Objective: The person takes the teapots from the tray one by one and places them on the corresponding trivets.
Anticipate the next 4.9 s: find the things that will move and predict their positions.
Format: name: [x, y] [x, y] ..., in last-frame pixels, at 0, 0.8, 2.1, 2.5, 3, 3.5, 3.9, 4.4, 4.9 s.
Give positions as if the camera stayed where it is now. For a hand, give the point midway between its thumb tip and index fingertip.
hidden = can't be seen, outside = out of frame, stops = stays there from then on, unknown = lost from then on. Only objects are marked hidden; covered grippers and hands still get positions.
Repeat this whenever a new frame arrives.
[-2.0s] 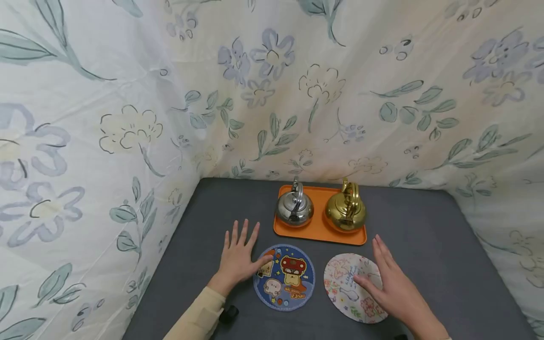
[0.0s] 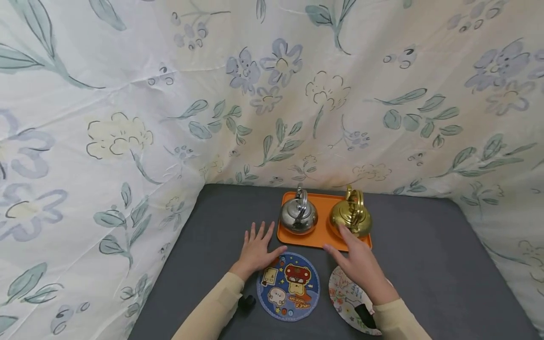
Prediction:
right hand: [334, 235] [326, 227] [313, 202] [305, 205] [301, 204] [302, 204] [304, 203] [306, 201] [308, 207]

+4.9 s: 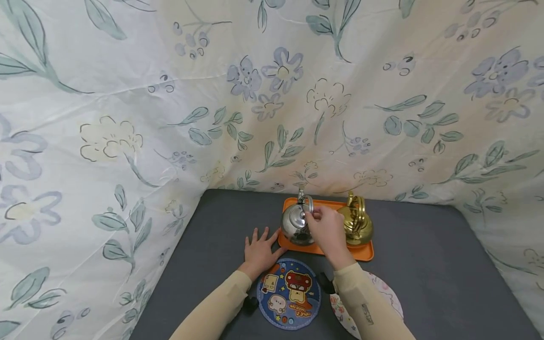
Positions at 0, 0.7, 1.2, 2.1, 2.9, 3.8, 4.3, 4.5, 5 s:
silver teapot: [298, 224] [297, 236] [293, 241] [289, 265] [287, 277] [282, 285] stops
right hand: [309, 213] [311, 229] [306, 235] [302, 261] [294, 272] [290, 279] stops

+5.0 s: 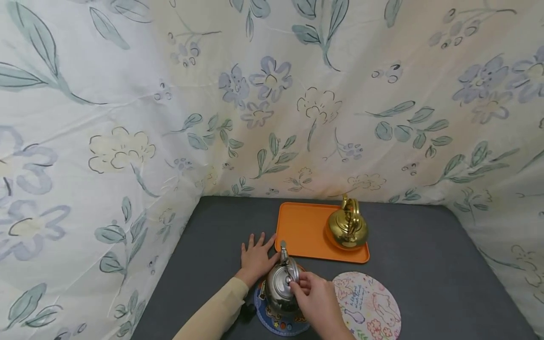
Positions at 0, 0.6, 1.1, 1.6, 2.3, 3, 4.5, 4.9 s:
right hand: [293, 282] [296, 276] [320, 248] [339, 233] [353, 221] [356, 217] [358, 217] [359, 221]

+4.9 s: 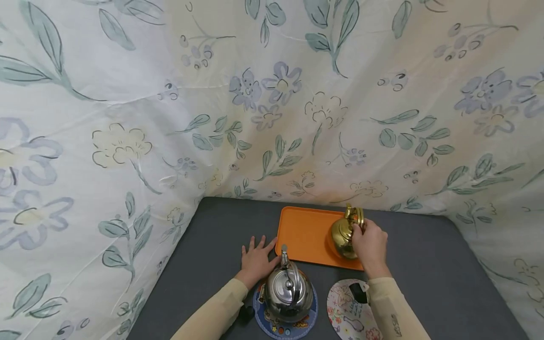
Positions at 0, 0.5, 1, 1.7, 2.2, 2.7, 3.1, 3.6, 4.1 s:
gold teapot: [349, 236] [349, 243] [352, 243] [355, 247] [356, 254] [360, 259] [365, 267] [367, 277] [372, 287]
right hand: [361, 222] [362, 229] [366, 229] [371, 235] [374, 243] [380, 249] [385, 259] [389, 271] [395, 282]

